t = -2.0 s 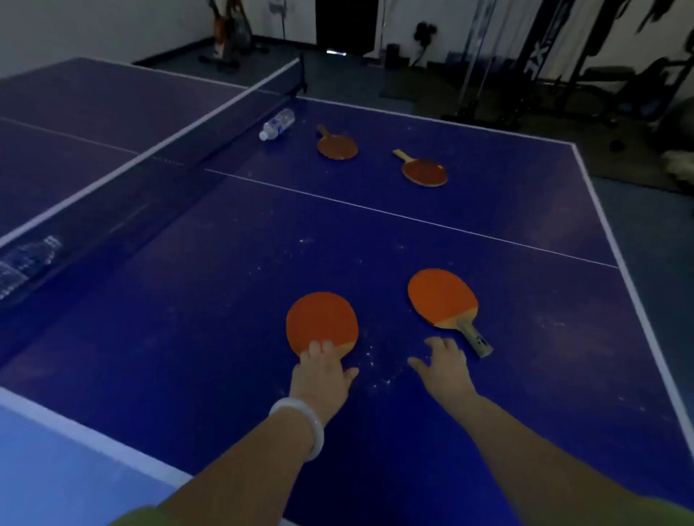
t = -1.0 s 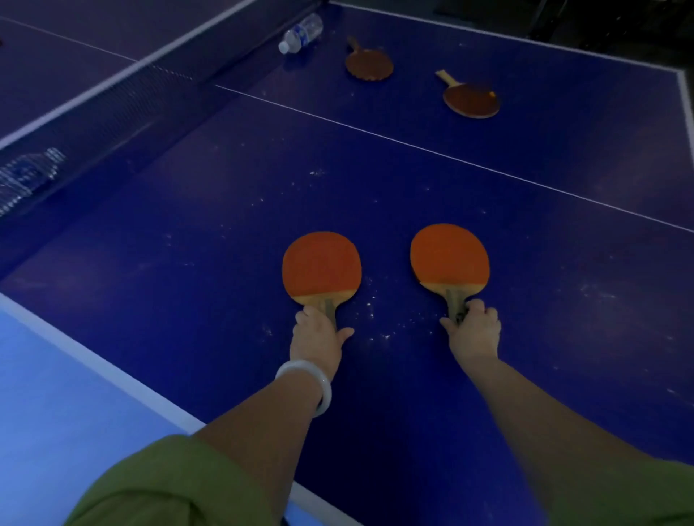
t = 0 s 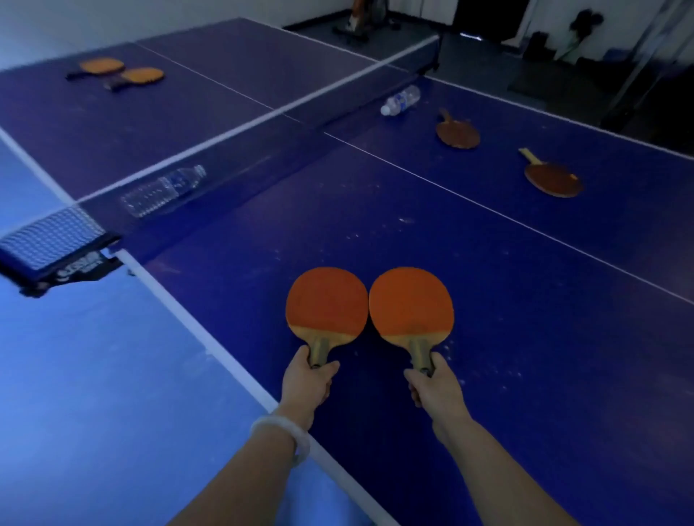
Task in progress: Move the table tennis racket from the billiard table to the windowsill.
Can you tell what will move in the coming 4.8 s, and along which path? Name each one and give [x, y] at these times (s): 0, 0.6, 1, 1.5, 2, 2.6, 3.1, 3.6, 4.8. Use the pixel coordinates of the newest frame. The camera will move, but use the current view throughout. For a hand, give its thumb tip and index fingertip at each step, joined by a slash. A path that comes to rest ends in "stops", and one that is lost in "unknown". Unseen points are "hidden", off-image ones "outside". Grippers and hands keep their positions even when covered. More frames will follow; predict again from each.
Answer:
red table tennis racket: [326, 311] outside outside outside outside outside outside outside outside
red table tennis racket: [412, 311] [9, 242] outside outside outside outside outside outside outside
left hand: [336, 364]/[323, 366] outside outside outside outside outside outside outside outside
right hand: [406, 371]/[419, 353] [67, 306]/[78, 306] outside outside outside outside outside outside outside

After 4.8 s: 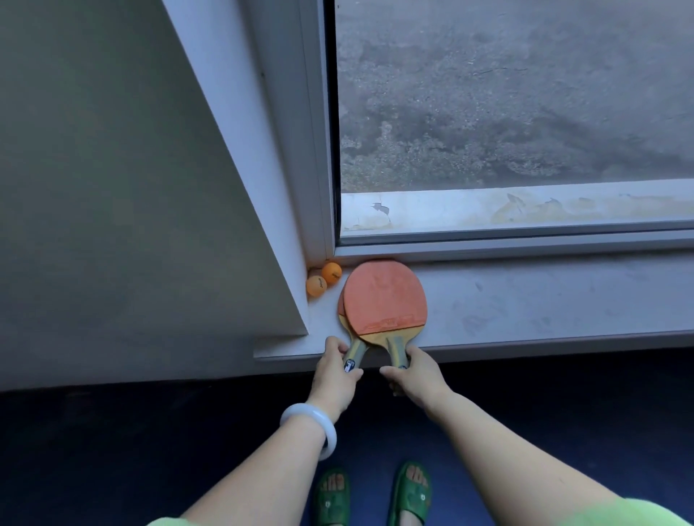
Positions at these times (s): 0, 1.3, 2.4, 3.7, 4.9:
left hand: [356, 367]/[345, 353] [516, 395]/[508, 355] unknown
right hand: [383, 370]/[394, 364] [601, 450]/[616, 420] unknown

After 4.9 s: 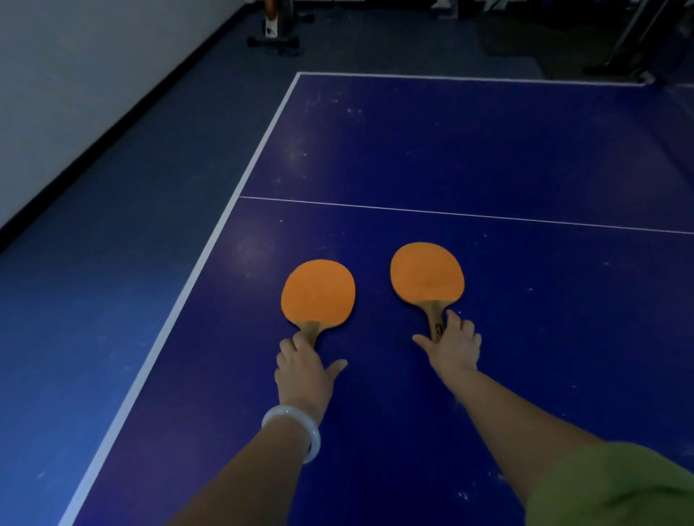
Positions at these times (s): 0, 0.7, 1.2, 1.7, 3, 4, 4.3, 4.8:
orange table tennis racket: [318, 299] [319, 301] [336, 327] [451, 411] hidden hidden hidden hidden
orange table tennis racket: [427, 281] [410, 297] [409, 329] [545, 438] hidden hidden hidden hidden
left hand: [345, 357]/[304, 341] [327, 359]/[301, 348] [322, 381]/[311, 388] [424, 473]/[401, 472] unknown
right hand: [415, 333]/[453, 311] [402, 352]/[411, 349] [404, 387]/[412, 396] [525, 521]/outside unknown

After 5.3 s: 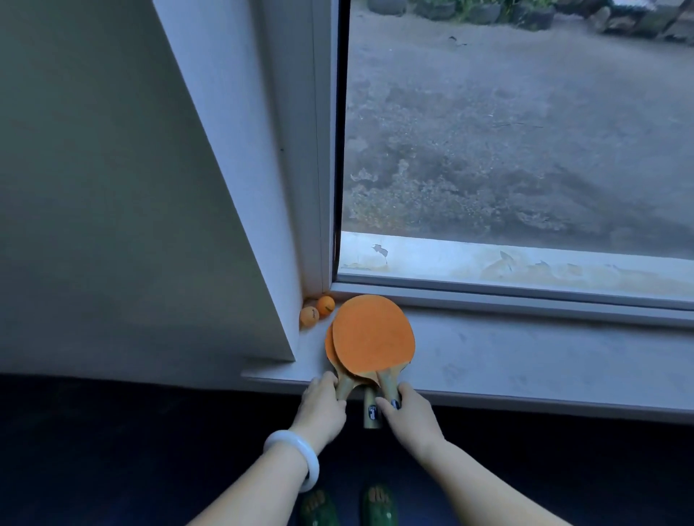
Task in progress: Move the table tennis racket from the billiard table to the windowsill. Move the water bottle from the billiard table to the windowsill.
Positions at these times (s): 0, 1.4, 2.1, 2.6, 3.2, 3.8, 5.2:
left hand: [341, 396]/[339, 389] [250, 416]/[244, 401] unknown
right hand: [380, 396]/[392, 405] [293, 392]/[306, 390] unknown

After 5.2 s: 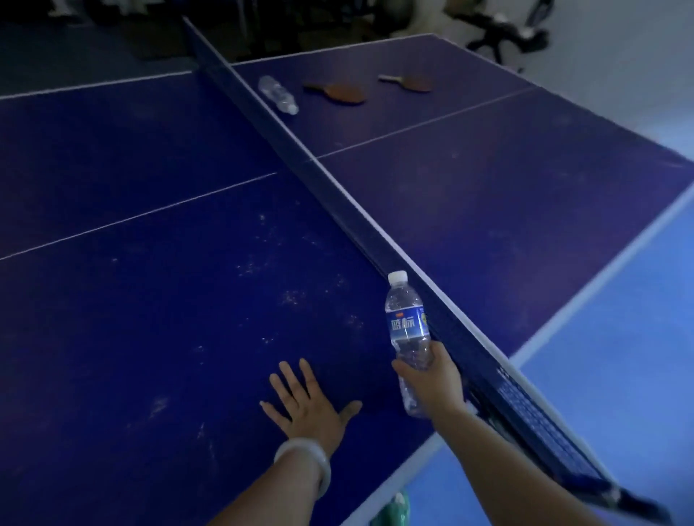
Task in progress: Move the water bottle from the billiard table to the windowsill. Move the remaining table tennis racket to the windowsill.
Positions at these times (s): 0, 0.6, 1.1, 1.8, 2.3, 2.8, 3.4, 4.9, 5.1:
clear water bottle with blue label: [410, 342] outside hidden hidden hidden hidden hidden hidden hidden
left hand: [363, 396]/[296, 360] outside/[479, 508] unknown
right hand: [396, 365]/[413, 357] outside unknown

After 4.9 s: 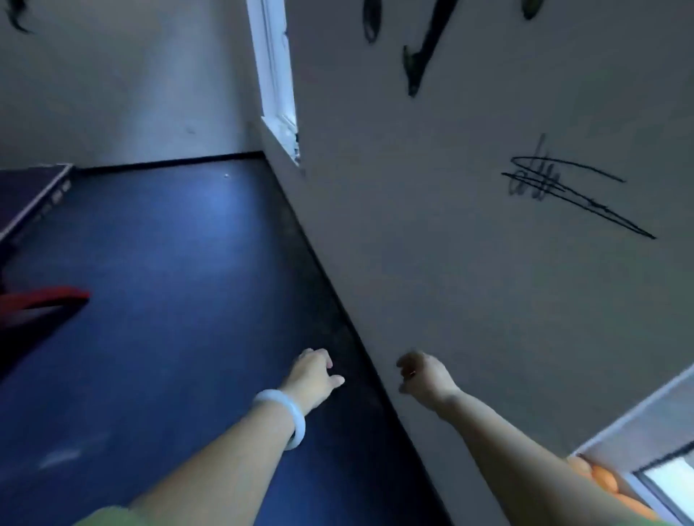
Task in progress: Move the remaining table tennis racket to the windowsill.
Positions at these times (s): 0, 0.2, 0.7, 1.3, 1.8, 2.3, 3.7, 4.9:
left hand: [339, 374]/[328, 365] [233, 325]/[223, 321] [158, 252]/[141, 249] [137, 191]/[124, 192] [128, 143]/[119, 143] [112, 125]/[103, 126] outside outside
right hand: [407, 395]/[403, 376] [306, 326]/[312, 315] [216, 246]/[222, 233] [173, 182]/[177, 178] [158, 141]/[163, 139] [136, 123]/[139, 123] outside outside

